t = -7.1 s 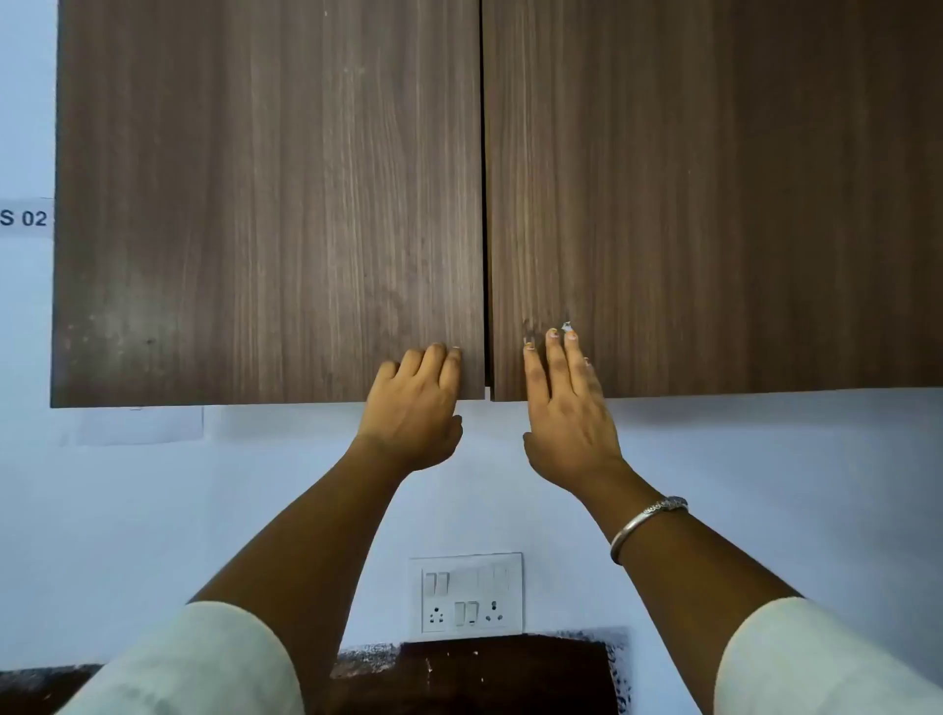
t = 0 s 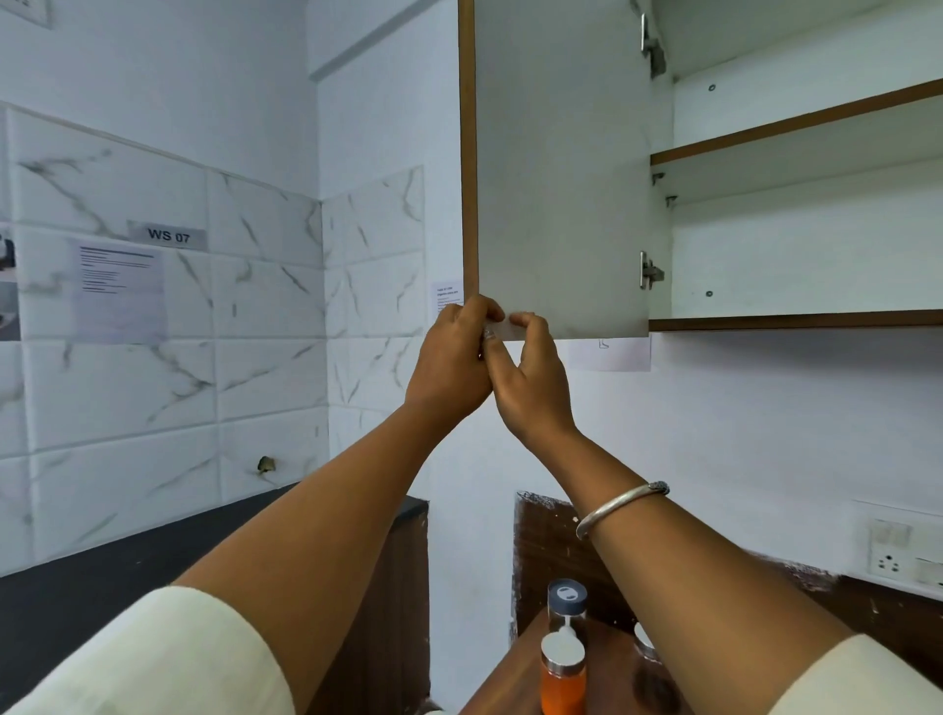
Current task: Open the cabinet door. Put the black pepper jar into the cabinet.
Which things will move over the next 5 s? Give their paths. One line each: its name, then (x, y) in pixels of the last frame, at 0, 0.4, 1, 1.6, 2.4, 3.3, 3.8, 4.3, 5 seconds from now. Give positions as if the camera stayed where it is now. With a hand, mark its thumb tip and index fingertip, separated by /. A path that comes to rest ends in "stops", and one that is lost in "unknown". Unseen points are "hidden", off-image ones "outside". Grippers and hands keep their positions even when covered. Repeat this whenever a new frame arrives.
left wooden cabinet door: (557, 170) (528, 259) stops
black pepper jar with steel lid: hidden outside outside outside (456, 707) (679, 701) outside (712, 695) (693, 540)
left hand: (488, 347)/(497, 317) (489, 434)/(506, 369) outside/(408, 679) outside outside/(440, 673) outside/(647, 642) outside/(671, 642) outside/(675, 631) (715, 625)/(674, 496)

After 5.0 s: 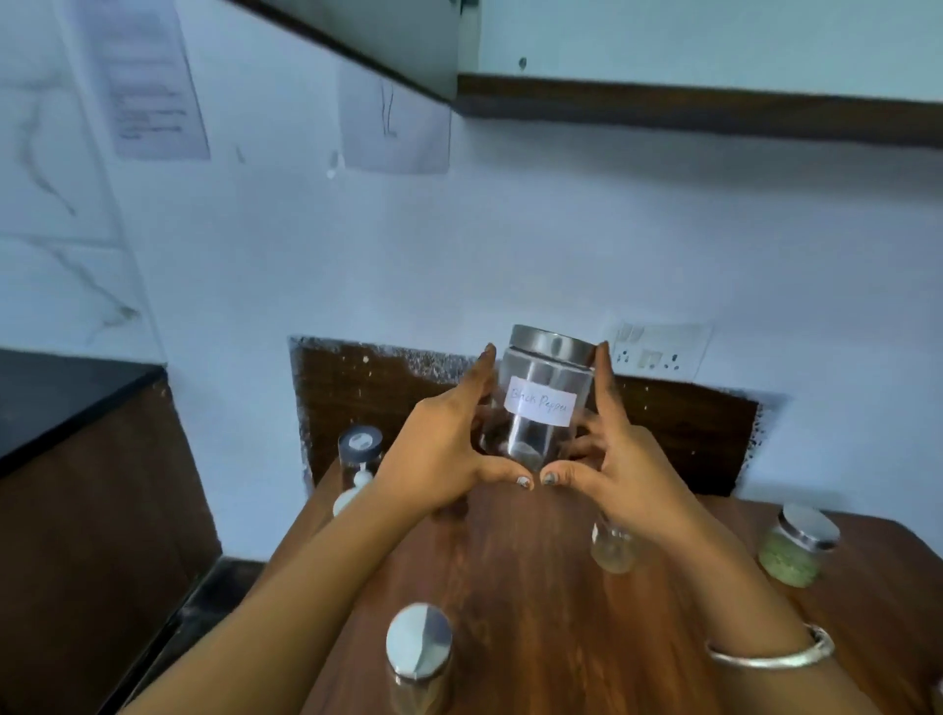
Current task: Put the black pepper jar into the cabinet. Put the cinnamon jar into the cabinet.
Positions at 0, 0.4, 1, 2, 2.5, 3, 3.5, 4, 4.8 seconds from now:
black pepper jar with steel lid: (539, 398) (589, 129) outside (517, 9) stops
cinnamon jar with steel lid: (420, 660) (420, 660) (420, 660) (420, 660) (420, 660) (420, 660) (424, 644) (435, 593) (430, 544)
left hand: (544, 482)/(501, 331) (581, 224)/(547, 89) (545, 63)/outside (512, 87)/(481, 20) (490, 238)/(494, 145) (447, 570)/(441, 477) (418, 661)/(403, 594) (435, 664)/(418, 538) (461, 605)/(387, 493)
right hand: (534, 468)/(610, 339) (574, 208)/(679, 50) (550, 56)/outside (511, 77)/(548, 3) (483, 226)/(491, 147) (440, 552)/(448, 486) (425, 668)/(442, 590) (424, 583)/(467, 537) (451, 555)/(460, 508)

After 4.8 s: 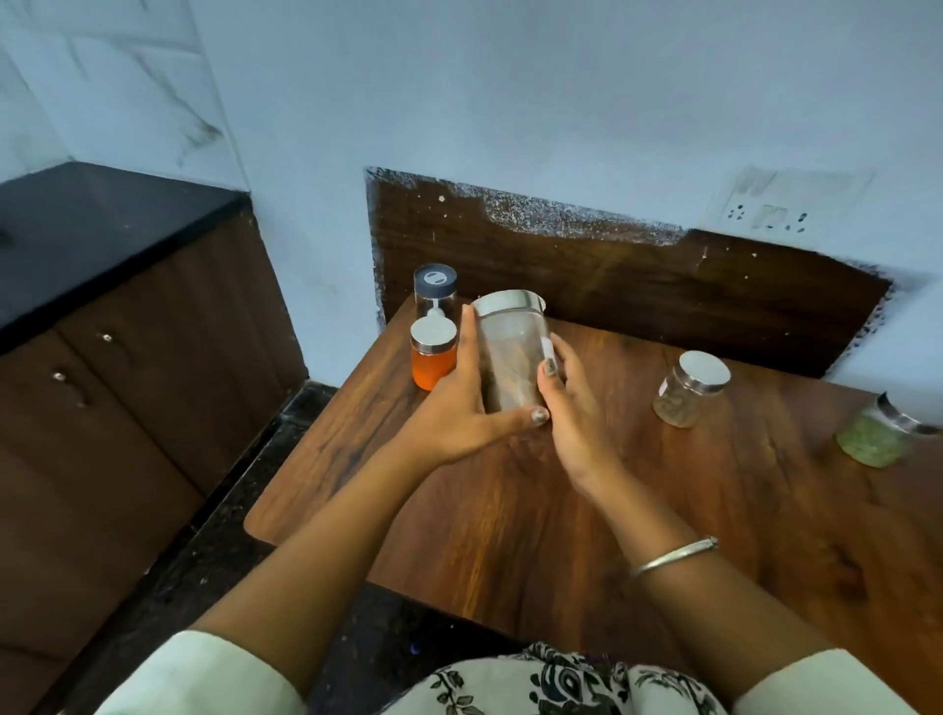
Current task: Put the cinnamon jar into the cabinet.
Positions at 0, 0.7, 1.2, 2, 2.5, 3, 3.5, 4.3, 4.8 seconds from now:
cinnamon jar with steel lid: (513, 354) (605, 336) (657, 318) outside outside outside outside stops
left hand: (542, 404)/(474, 301) (600, 389)/(542, 306) (627, 377)/(588, 280) outside outside outside outside (817, 14)/outside outside
right hand: (537, 359)/(543, 329) (587, 391)/(614, 319) (646, 386)/(666, 289) outside outside outside outside (814, 2)/outside outside

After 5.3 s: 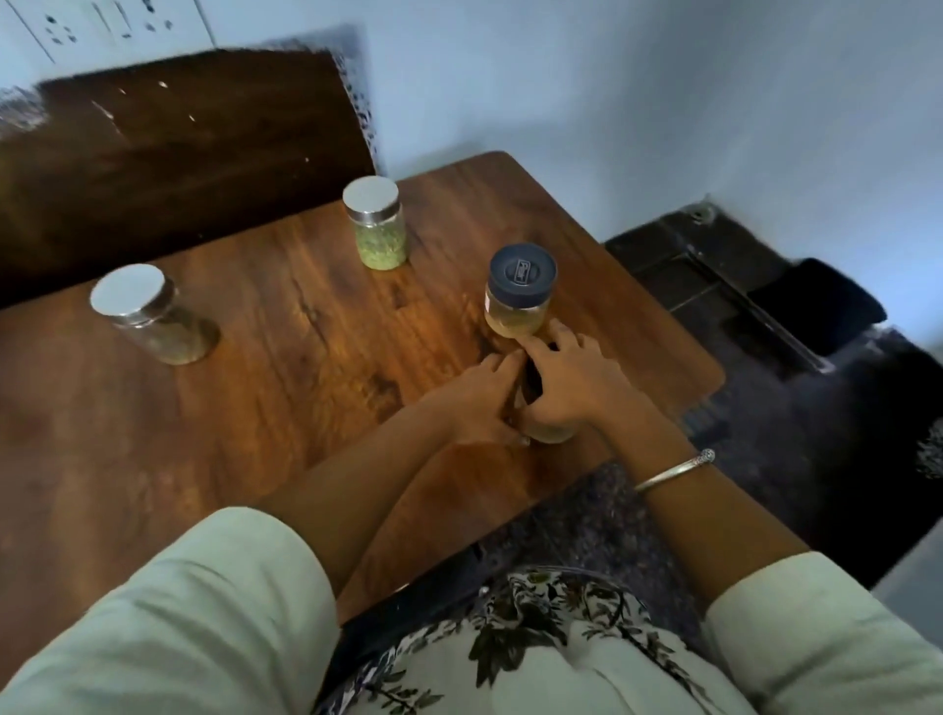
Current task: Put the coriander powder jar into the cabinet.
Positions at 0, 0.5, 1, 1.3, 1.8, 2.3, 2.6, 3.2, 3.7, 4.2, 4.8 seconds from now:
coriander powder jar with grey lid: (541, 402) (495, 360) (235, 341) (95, 350) (26, 310) outside outside hidden hidden hidden hidden
left hand: (527, 441)/(520, 345) (514, 402)/(480, 284) (277, 311)/(240, 235) (199, 314)/(134, 218) (125, 308)/(70, 207) (38, 284)/(9, 207) outside unknown
right hand: (517, 412)/(515, 330) (461, 357)/(496, 287) (276, 337)/(319, 284) (167, 333)/(245, 263) (117, 348)/(220, 246) (125, 293)/(159, 172) outside unknown

